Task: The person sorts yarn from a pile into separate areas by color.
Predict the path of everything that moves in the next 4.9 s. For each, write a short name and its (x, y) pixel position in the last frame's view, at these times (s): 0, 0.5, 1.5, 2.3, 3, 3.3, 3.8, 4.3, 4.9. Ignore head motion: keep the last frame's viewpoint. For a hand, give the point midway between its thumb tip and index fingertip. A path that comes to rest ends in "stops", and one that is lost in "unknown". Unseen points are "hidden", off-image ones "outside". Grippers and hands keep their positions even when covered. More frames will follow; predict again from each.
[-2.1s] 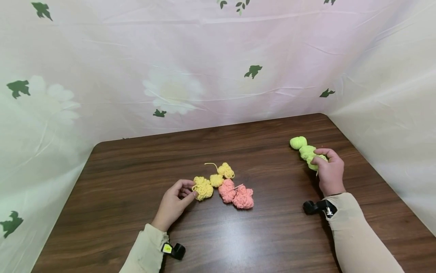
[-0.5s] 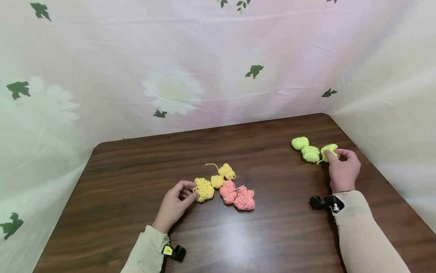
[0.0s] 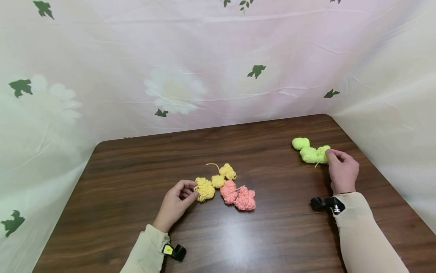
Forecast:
right hand: (333, 150) (336, 150) (309, 155) (284, 165) (261, 178) (254, 185) (248, 190) (245, 196) (245, 198)

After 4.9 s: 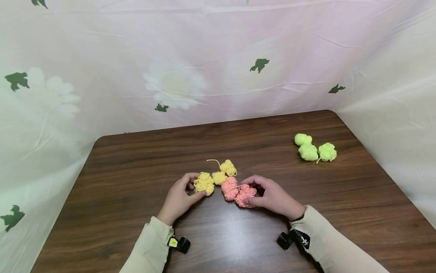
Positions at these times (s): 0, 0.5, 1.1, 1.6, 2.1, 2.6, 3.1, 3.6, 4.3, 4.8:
large yellow yarn bundle: (204, 184) (203, 183) (201, 179) (199, 178) (199, 178) (195, 176) (190, 174) (184, 172) (172, 170) (161, 169)
left hand: (205, 186) (203, 187) (201, 184) (199, 183) (198, 182) (194, 181) (188, 178) (182, 177) (170, 174) (159, 172)

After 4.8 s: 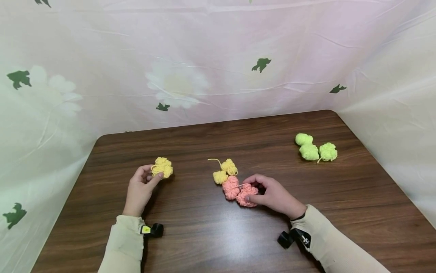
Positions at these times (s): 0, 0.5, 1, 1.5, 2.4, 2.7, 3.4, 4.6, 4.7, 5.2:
large yellow yarn bundle: (163, 168) (156, 166) (152, 167) stops
left hand: (160, 171) (154, 170) (149, 171) (145, 169) (155, 166) (169, 170) (186, 174) (204, 171) (206, 171) (215, 174)

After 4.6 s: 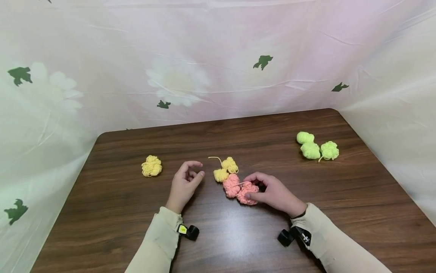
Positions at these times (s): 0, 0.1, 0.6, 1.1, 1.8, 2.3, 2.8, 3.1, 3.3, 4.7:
small yellow yarn ball with loose tail: (221, 175) (221, 175) (221, 175) (221, 175) (219, 174) (216, 173) (211, 172) (206, 169) (203, 168) (176, 159)
left hand: (205, 169) (207, 169) (215, 172) (222, 174) (222, 176) (218, 175) (213, 174) (208, 171) (205, 170) (177, 161)

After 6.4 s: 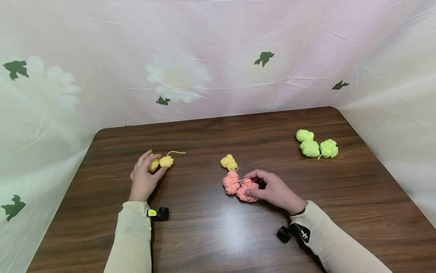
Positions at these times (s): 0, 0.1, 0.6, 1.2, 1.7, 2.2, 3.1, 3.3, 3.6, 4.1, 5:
left hand: (164, 163) (163, 162) (164, 154) (185, 156) (208, 163) (217, 165) (226, 164) (227, 164) (230, 163) (230, 164) (226, 163)

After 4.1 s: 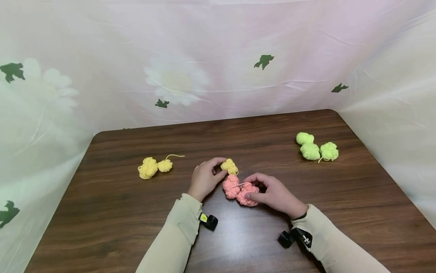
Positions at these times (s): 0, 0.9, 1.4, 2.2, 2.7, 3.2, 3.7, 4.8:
small lumpy yellow yarn bundle: (230, 166) (226, 164) (224, 162) (212, 157) (207, 155) (200, 152) (192, 151) (163, 151)
left hand: (230, 167) (226, 166) (223, 164) (211, 159) (206, 157) (198, 155) (190, 153) (159, 153)

